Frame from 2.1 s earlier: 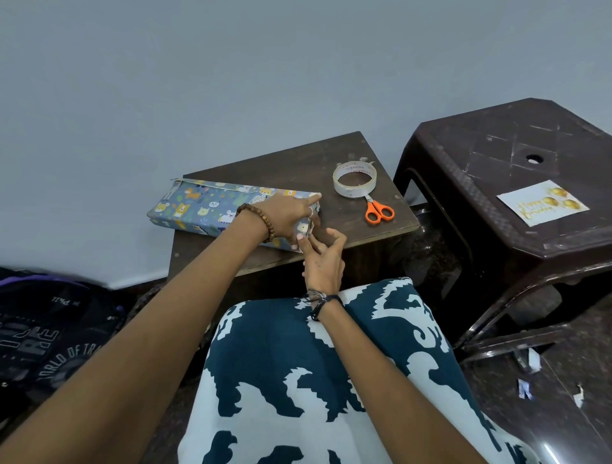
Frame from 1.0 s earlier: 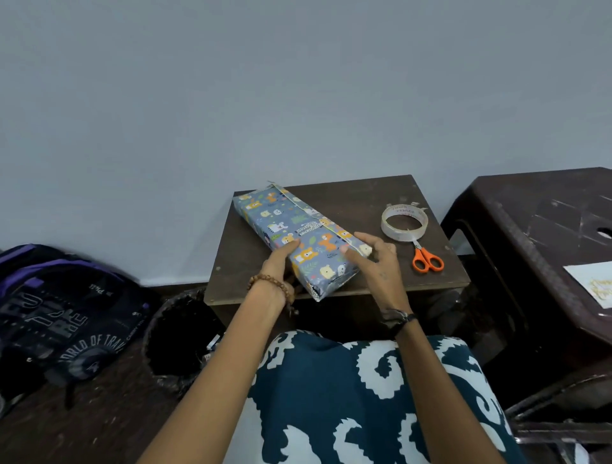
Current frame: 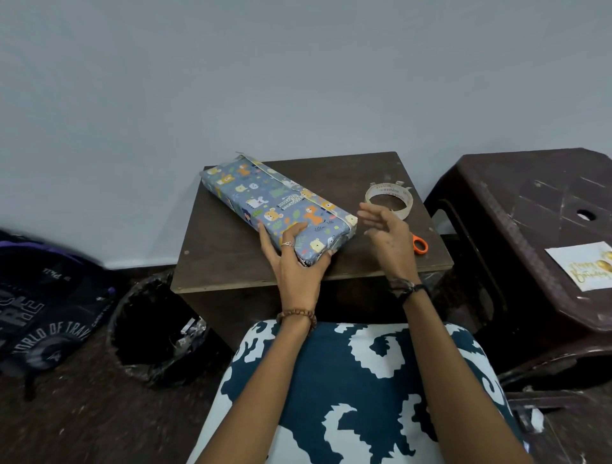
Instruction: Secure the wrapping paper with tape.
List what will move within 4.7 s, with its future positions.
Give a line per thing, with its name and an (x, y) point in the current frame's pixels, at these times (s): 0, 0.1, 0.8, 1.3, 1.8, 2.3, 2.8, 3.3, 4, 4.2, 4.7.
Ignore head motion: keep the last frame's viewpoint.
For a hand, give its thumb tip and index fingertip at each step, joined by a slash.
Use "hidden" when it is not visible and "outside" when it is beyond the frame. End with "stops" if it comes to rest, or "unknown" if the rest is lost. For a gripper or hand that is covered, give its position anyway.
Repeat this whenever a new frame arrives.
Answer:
gift box wrapped in blue animal-print paper: (274, 205) (274, 205) (269, 207) (271, 206) (299, 201) (302, 106) (288, 145) (313, 191) (295, 200) stops
left hand: (332, 251)/(315, 225) (331, 252)/(313, 227) (319, 255)/(297, 229) (315, 255)/(294, 230) (335, 260)/(308, 219) (304, 118)/(269, 84) (292, 159)/(328, 125) (313, 240)/(273, 227) (287, 256)/(278, 250) (288, 256)/(284, 251) (279, 269)/(283, 243)
right hand: (368, 233)/(359, 206) (361, 219)/(354, 206) (334, 231)/(331, 211) (330, 233)/(330, 212) (344, 230)/(356, 228) (338, 208)/(359, 158) (349, 175)/(385, 96) (353, 231)/(352, 230) (329, 257)/(335, 229) (332, 248)/(337, 231) (344, 244)/(336, 227)

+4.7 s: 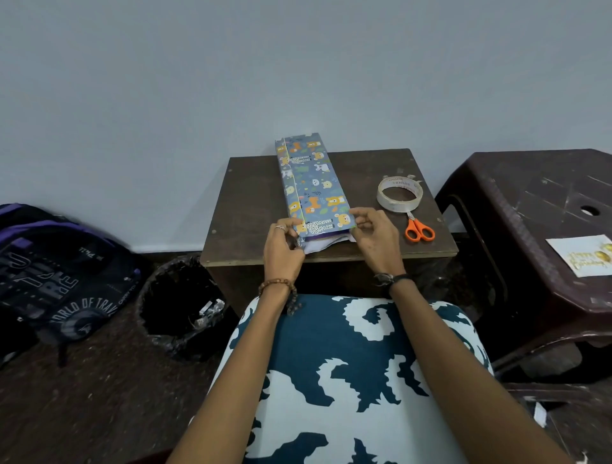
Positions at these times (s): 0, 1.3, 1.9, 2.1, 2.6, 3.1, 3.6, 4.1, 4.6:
left hand: (297, 249)/(302, 224) (297, 235)/(301, 233) (297, 235)/(304, 230) (298, 236)/(304, 230) (315, 256)/(303, 237) (312, 250)/(302, 236) (305, 233)/(299, 234) (308, 232)/(300, 231) (347, 225)/(343, 194)
right hand: (357, 229)/(350, 213) (351, 227)/(348, 226) (351, 227)/(349, 219) (348, 226)/(347, 212) (349, 234)/(345, 228) (348, 237)/(346, 237) (348, 232)/(344, 228) (348, 226)/(350, 207) (355, 226)/(358, 202)

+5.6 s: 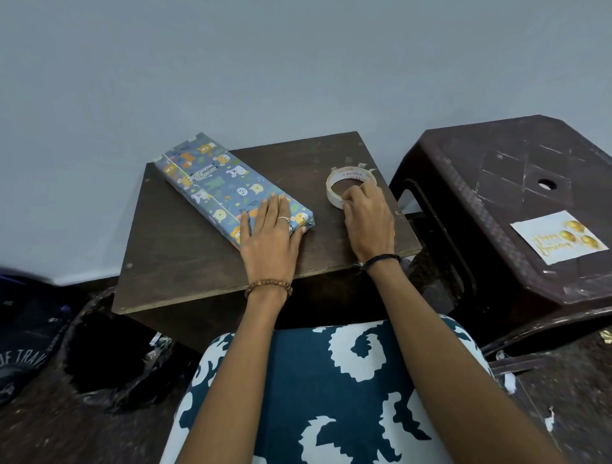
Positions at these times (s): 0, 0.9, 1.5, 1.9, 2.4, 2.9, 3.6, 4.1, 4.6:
small piece of clear tape: hidden (329, 212) (311, 231) (309, 226) (303, 222) (304, 219) (307, 217) (309, 215) (310, 214)
right hand: (353, 200)/(350, 202) (333, 207)/(329, 216) (318, 230)/(316, 233) (311, 224)/(308, 228) (308, 216)/(305, 223) (305, 215)/(309, 216) (307, 218)/(308, 214) (312, 211)/(310, 209) (317, 211)/(309, 212)

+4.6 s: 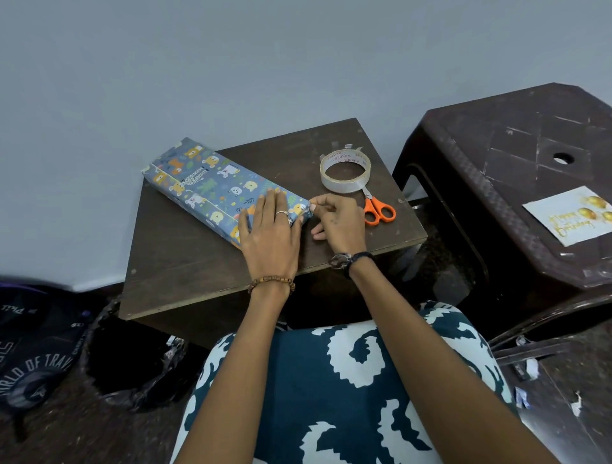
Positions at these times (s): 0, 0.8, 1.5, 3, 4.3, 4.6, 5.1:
roll of clear tape: (345, 170) (345, 170) (343, 169) (335, 162) (327, 163) stops
small piece of clear tape: hidden hidden hidden hidden (334, 218) (329, 221) (323, 211)
left hand: (296, 214)/(275, 198) (299, 211)/(277, 191) (301, 238)/(282, 191) (290, 229)/(286, 192) (291, 229)/(286, 200) (289, 232)/(287, 198) (292, 245)/(285, 197)
right hand: (316, 205)/(308, 206) (330, 212)/(318, 196) (327, 184)/(338, 169) (330, 173)/(326, 176) (310, 239)/(328, 221) (296, 243)/(322, 224) (299, 247)/(314, 215)

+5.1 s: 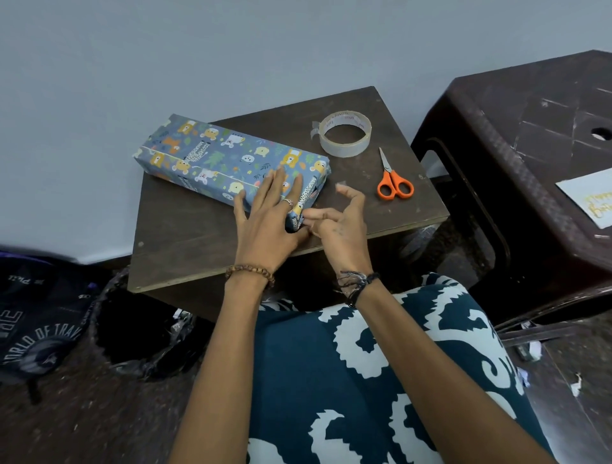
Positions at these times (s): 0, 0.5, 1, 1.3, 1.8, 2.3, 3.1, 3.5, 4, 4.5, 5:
small piece of clear tape: (340, 185) (328, 195) (307, 217) (306, 219) (306, 217) (300, 223) (294, 223) stops
left hand: (306, 220)/(300, 169) (297, 216)/(296, 169) (293, 220)/(296, 168) (298, 215)/(295, 168) (295, 224)/(303, 192) (298, 224)/(295, 197) (299, 225)/(297, 200) (293, 224)/(291, 195) (290, 228)/(294, 203) stops
right hand: (314, 223)/(331, 189) (312, 210)/(321, 200) (299, 221)/(298, 217) (298, 224)/(298, 221) (301, 219)/(302, 216) (295, 225)/(313, 217) (292, 222)/(327, 220) (292, 219)/(326, 221) (294, 219)/(303, 226) (293, 219)/(300, 214) (296, 226)/(314, 220)

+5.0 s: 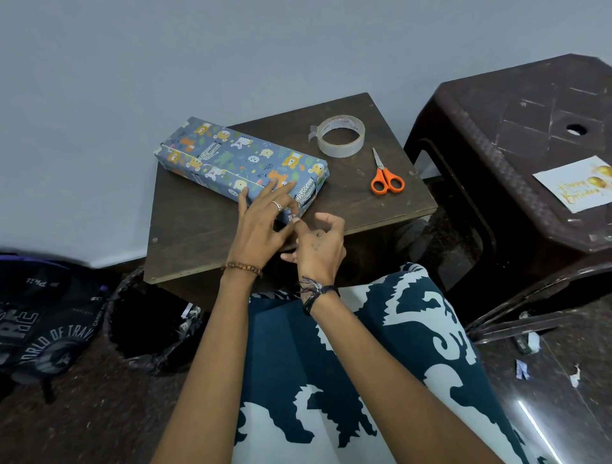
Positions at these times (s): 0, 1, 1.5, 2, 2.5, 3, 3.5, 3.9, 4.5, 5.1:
gift box wrapped in blue animal-print paper: (241, 165) (239, 166) (239, 166) (237, 153) (233, 196) (245, 209) (235, 205) (243, 201) (307, 184) (310, 193)
left hand: (293, 222)/(295, 201) (303, 215)/(294, 190) (267, 225)/(276, 178) (268, 176)/(244, 172) (229, 202)/(232, 203) (271, 220)/(222, 233) (263, 209)/(212, 233) (281, 230)/(236, 227) (239, 259)/(243, 199) (274, 264)/(287, 209)
right hand: (297, 220)/(312, 214) (307, 209)/(300, 213) (319, 170)/(326, 173) (274, 181)/(299, 155) (322, 262)/(268, 205) (317, 230)/(317, 204) (309, 214)/(327, 205) (317, 219)/(323, 201) (346, 197)/(329, 196) (312, 216)/(322, 205)

